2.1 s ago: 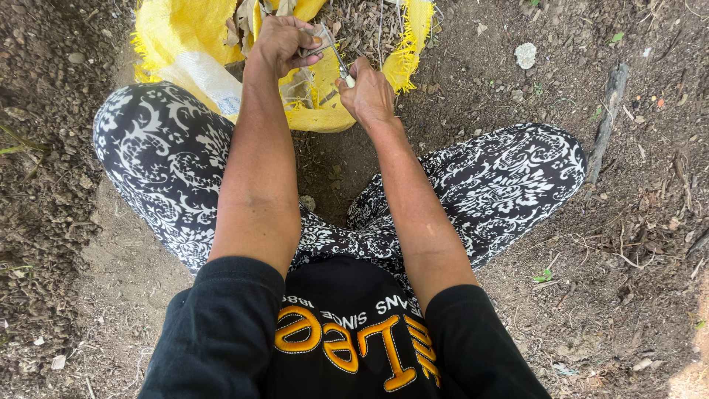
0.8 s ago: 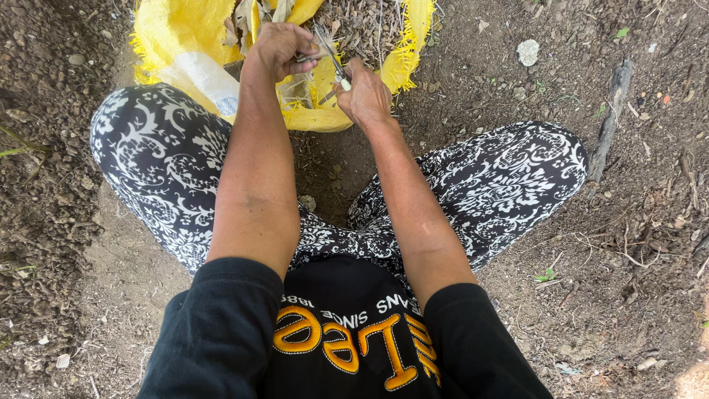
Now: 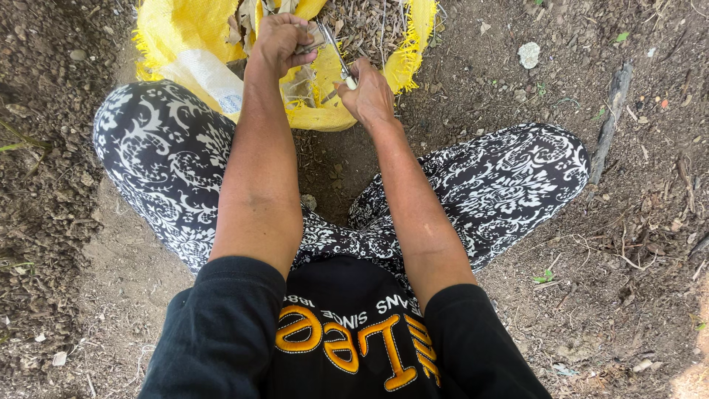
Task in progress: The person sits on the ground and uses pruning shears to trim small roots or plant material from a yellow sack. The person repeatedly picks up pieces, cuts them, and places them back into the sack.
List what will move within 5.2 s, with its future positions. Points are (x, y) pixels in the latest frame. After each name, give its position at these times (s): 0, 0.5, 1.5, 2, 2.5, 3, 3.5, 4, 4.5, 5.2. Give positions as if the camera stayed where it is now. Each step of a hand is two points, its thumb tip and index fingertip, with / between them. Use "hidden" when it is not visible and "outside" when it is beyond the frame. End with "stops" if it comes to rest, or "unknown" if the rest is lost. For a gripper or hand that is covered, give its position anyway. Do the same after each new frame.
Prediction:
left hand: (309, 35)/(307, 27) (317, 32)/(315, 21) (321, 41)/(324, 37) (314, 43)/(316, 36) (310, 34)/(308, 19) (317, 37)/(316, 24) (313, 36)/(311, 25) (318, 40)/(321, 39) (312, 35)/(312, 29) (312, 30)/(312, 18)

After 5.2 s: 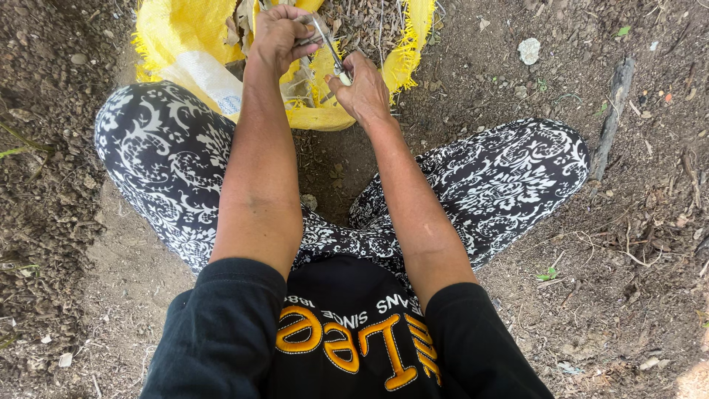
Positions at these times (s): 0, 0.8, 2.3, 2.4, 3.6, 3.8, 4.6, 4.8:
left hand: (309, 28)/(308, 15) (308, 34)/(307, 21) (305, 35)/(303, 19) (310, 37)/(306, 22) (308, 35)/(303, 17) (320, 39)/(313, 16) (314, 33)/(311, 23) (312, 33)/(311, 28)
right hand: (328, 81)/(345, 71) (335, 81)/(349, 72) (328, 85)/(345, 73) (328, 84)/(345, 70) (339, 82)/(349, 73) stops

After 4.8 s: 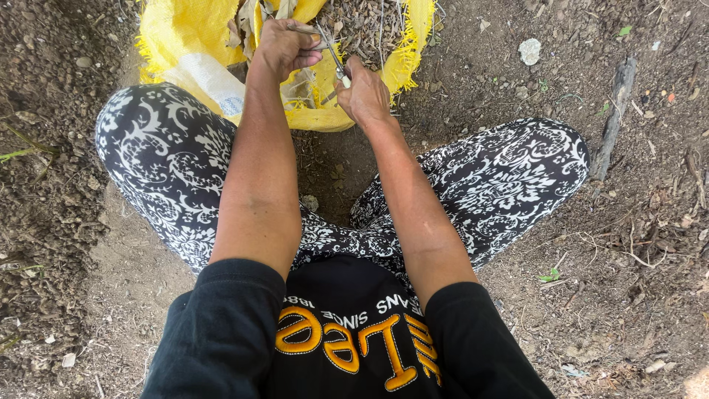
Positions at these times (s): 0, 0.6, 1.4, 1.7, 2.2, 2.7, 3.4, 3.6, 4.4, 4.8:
white-handled pruning shears: (340, 69) (338, 68) (339, 66) (340, 65) (343, 66) (345, 64) (346, 67) (345, 68) (359, 68) (377, 80)
bunch of dry leaves and stems: (305, 29) (298, 19) (307, 24) (312, 27) (315, 23) (312, 14) (318, 24) (316, 24) (338, 26) (351, 25)
left hand: (313, 38)/(311, 32) (304, 19)/(300, 11) (317, 29)/(314, 19) (320, 34)/(320, 25) (323, 33)/(320, 18) (321, 19)/(321, 11) (328, 35)/(322, 26) (323, 36)/(319, 27) (340, 34)/(337, 24) (352, 32)/(360, 11)
right hand: (341, 84)/(348, 75) (327, 82)/(341, 72) (328, 79)/(344, 71) (330, 76)/(346, 68) (339, 80)/(349, 70) (342, 79)/(352, 67) (349, 83)/(356, 68) (347, 84)/(355, 69) (358, 84)/(368, 68) (357, 67)/(365, 72)

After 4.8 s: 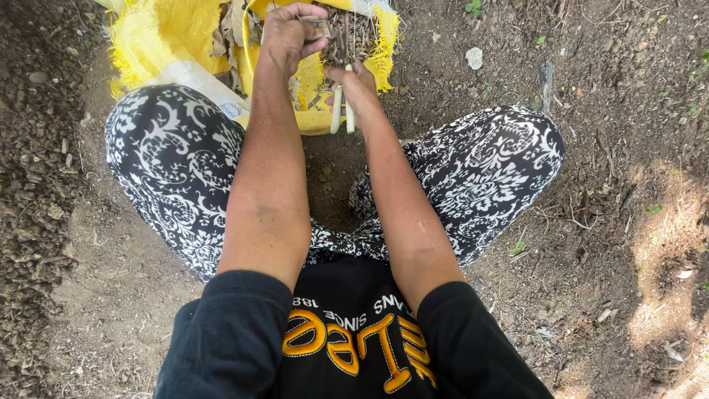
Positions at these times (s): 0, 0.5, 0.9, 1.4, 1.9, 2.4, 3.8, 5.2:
white-handled pruning shears: (346, 80) (333, 46) (319, 42) (311, 33) (310, 42) (310, 51) (308, 59) (309, 61)
bunch of dry leaves and stems: (315, 28) (291, 0) outside outside (280, 8) (281, 20) (282, 25) (281, 26)
left hand: (316, 34)/(322, 13) outside outside (281, 7)/outside (280, 17)/outside (277, 12)/(279, 10) (279, 29)/(276, 18) (278, 25)/(274, 14)
right hand: (325, 69)/(333, 73) (333, 51)/(323, 50) (313, 64)/(317, 38) (301, 63)/(314, 27) (304, 70)/(312, 42) (307, 80)/(313, 50) (310, 84)/(314, 58) (302, 85)/(314, 57)

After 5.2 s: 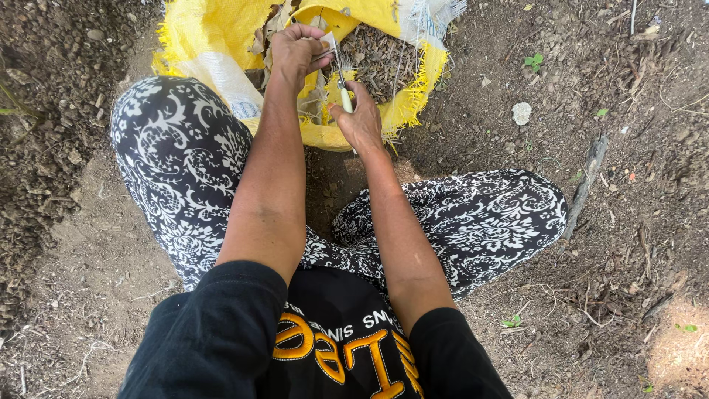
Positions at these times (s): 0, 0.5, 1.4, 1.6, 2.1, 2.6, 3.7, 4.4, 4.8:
bunch of dry leaves and stems: (326, 47) (328, 53) (326, 58) (324, 59) (323, 55) (327, 58) (332, 61) (335, 60) (330, 55)
left hand: (323, 45)/(322, 35) (326, 53)/(327, 44) (322, 58)/(323, 48) (322, 56)/(324, 49) (319, 53)/(319, 42) (329, 53)/(329, 46) (329, 58)/(330, 52) (335, 51)/(335, 46) (330, 48)/(330, 41)

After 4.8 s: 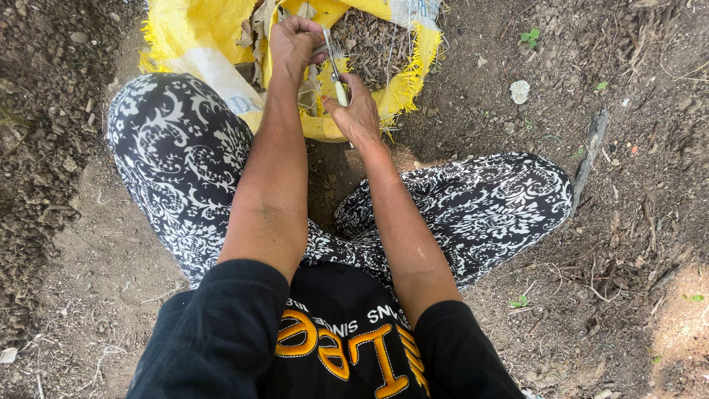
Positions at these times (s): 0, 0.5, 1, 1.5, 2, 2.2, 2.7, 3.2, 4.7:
left hand: (320, 37)/(319, 30) (325, 38)/(325, 33) (327, 47)/(330, 34) (324, 49)/(329, 40) (317, 32)/(315, 23) (319, 39)/(320, 29) (329, 48)/(331, 39) (322, 46)/(325, 35) (322, 39)/(321, 34)
right hand: (325, 100)/(342, 77) (335, 101)/(345, 76) (345, 102)/(351, 78) (336, 98)/(351, 75) (332, 102)/(346, 78) (329, 100)/(344, 75) (335, 95)/(350, 73) (340, 99)/(347, 79) (334, 95)/(350, 73)

